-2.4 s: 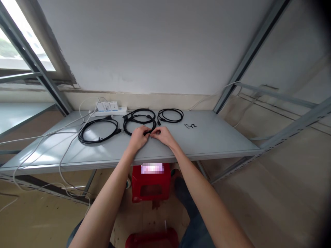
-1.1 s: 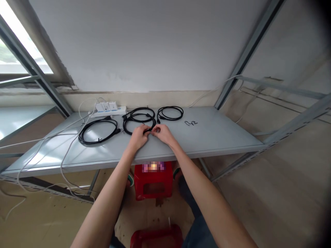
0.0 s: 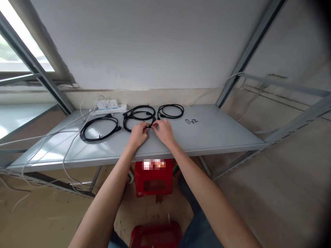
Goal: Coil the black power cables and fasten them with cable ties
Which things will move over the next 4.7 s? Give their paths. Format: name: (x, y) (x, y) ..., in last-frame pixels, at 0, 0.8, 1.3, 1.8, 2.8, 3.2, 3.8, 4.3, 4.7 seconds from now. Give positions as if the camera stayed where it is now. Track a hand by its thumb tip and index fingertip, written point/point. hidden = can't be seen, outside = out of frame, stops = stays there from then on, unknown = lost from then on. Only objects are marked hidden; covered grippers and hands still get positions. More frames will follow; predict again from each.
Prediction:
black twist tie: (151, 127) (151, 129) (150, 130) (150, 129) (153, 127) (153, 127) (159, 126) (196, 124) (193, 124)
left hand: (147, 129)/(153, 125) (147, 129)/(152, 125) (147, 129)/(152, 126) (149, 129)/(153, 125) (149, 130)/(153, 127) (150, 130)/(150, 131) (150, 129)/(148, 131) (150, 129)/(147, 132) (147, 122)/(145, 125)
right hand: (153, 125)/(152, 127) (150, 130)/(153, 128) (150, 131)/(155, 128) (150, 131)/(158, 127) (159, 129)/(153, 129) (159, 128)/(153, 129) (162, 126)/(159, 127) (197, 123)/(197, 125) (193, 123)/(195, 122)

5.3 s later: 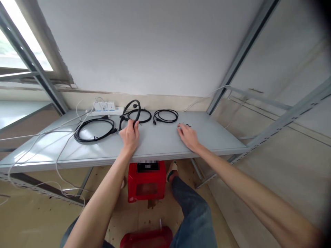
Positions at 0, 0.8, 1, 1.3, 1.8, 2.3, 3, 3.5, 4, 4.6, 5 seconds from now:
coiled black power cable: (130, 116) (134, 108) (137, 110) (144, 119) (147, 113) (145, 110) (128, 116) (130, 129) (130, 118) (133, 121) (131, 124)
left hand: (135, 122)/(135, 123) (145, 126)/(146, 118) (145, 126)/(147, 118) (137, 124)/(141, 119) (130, 132)/(134, 118) (130, 131)/(135, 118) (136, 129)/(139, 126) (136, 132)/(140, 129) (138, 134)/(141, 131) stops

